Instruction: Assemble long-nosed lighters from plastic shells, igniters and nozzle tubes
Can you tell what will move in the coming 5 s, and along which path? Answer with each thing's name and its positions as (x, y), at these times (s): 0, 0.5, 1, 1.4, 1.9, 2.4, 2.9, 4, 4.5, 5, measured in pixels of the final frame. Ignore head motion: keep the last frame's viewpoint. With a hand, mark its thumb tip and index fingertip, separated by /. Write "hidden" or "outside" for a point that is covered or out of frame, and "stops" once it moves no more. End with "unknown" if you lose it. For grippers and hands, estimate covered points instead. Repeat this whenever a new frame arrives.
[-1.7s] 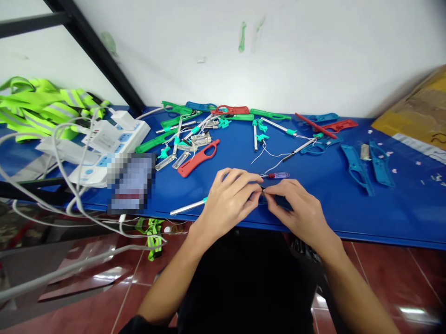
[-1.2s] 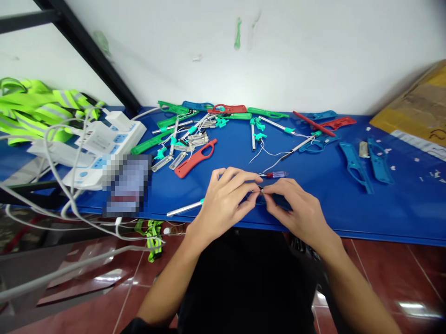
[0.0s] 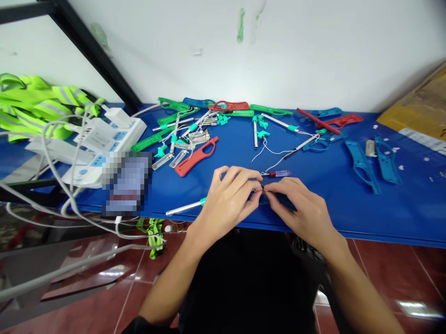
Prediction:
left hand: (259, 188)/(260, 192) (258, 188)/(260, 192) (260, 188)/(262, 191) (259, 189)/(263, 187) (260, 190)/(265, 189) (260, 190)/(262, 191) (259, 190)/(263, 191) (260, 191)/(265, 190) (259, 189)/(263, 189) (256, 184)/(260, 183)
right hand: (269, 194)/(264, 191) (269, 194)/(262, 191) (269, 193)/(263, 189) (270, 192)/(265, 190) (270, 192)/(265, 189) (270, 191)/(265, 188) (270, 191)/(265, 187) (269, 191)/(263, 187) (274, 191)/(266, 189) (257, 195)/(259, 193)

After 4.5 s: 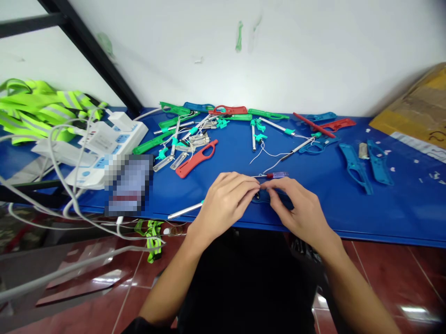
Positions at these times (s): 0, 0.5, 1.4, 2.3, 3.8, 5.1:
right hand: (271, 191)/(264, 189) (255, 195)/(257, 193) (266, 188)/(265, 192) (262, 193)/(259, 191) (262, 197)/(259, 199) (262, 195)/(259, 195)

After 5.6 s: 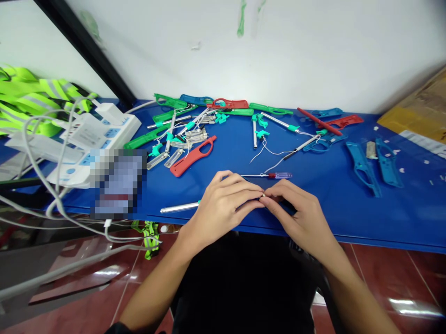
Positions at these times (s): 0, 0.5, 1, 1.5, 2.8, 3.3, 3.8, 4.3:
blue plastic lighter shell half: (276, 202) (274, 205) (272, 207) (269, 205) stops
left hand: (265, 201)/(266, 199) (265, 201)/(264, 201) (264, 200)/(263, 201) (263, 198)/(262, 201) (262, 200)/(260, 202) (265, 199)/(261, 198) (260, 193)/(265, 195) (260, 192)/(263, 196)
right hand: (265, 200)/(264, 201) (278, 191)/(270, 181) (270, 201)/(264, 198) (269, 202)/(258, 197) (262, 205)/(258, 195) (263, 203)/(260, 190) (262, 201)/(261, 186) (261, 203)/(260, 186)

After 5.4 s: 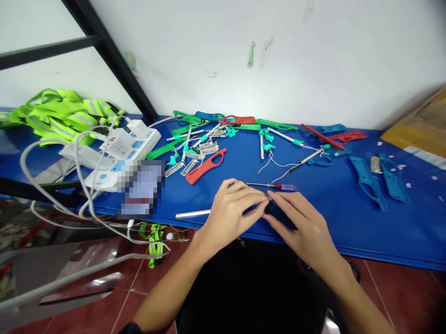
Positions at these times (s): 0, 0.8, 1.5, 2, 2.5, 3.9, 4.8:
blue plastic lighter shell half: (275, 211) (276, 211) (276, 210) (277, 209) (276, 210) (267, 202) (267, 202)
left hand: (268, 201)/(269, 203) (268, 201)/(270, 203) (267, 201)/(268, 202) (262, 200)/(268, 198) (263, 200)/(268, 199) (169, 208)/(151, 186) (156, 211)/(136, 197)

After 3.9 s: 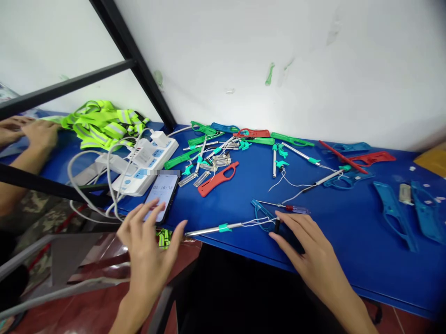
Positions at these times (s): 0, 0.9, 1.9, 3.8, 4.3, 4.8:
metal nozzle tube with teal collar and wired igniter: (222, 228) (223, 229) (222, 229) (223, 229) (232, 234) (231, 234)
left hand: (181, 219)/(167, 199) (169, 220)/(153, 205) (168, 219)/(154, 205) unknown

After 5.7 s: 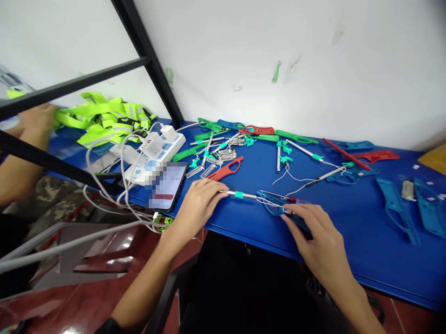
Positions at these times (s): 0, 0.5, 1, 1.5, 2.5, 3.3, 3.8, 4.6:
metal nozzle tube with teal collar and wired igniter: (238, 195) (246, 190) (240, 185) (238, 195) stops
left hand: (227, 194)/(229, 192) (248, 198)/(253, 187) (256, 194)/(260, 194) (258, 200)/(259, 199) (258, 202)/(262, 200) (257, 203)/(259, 202) (256, 204)/(261, 203) (256, 203)/(262, 198)

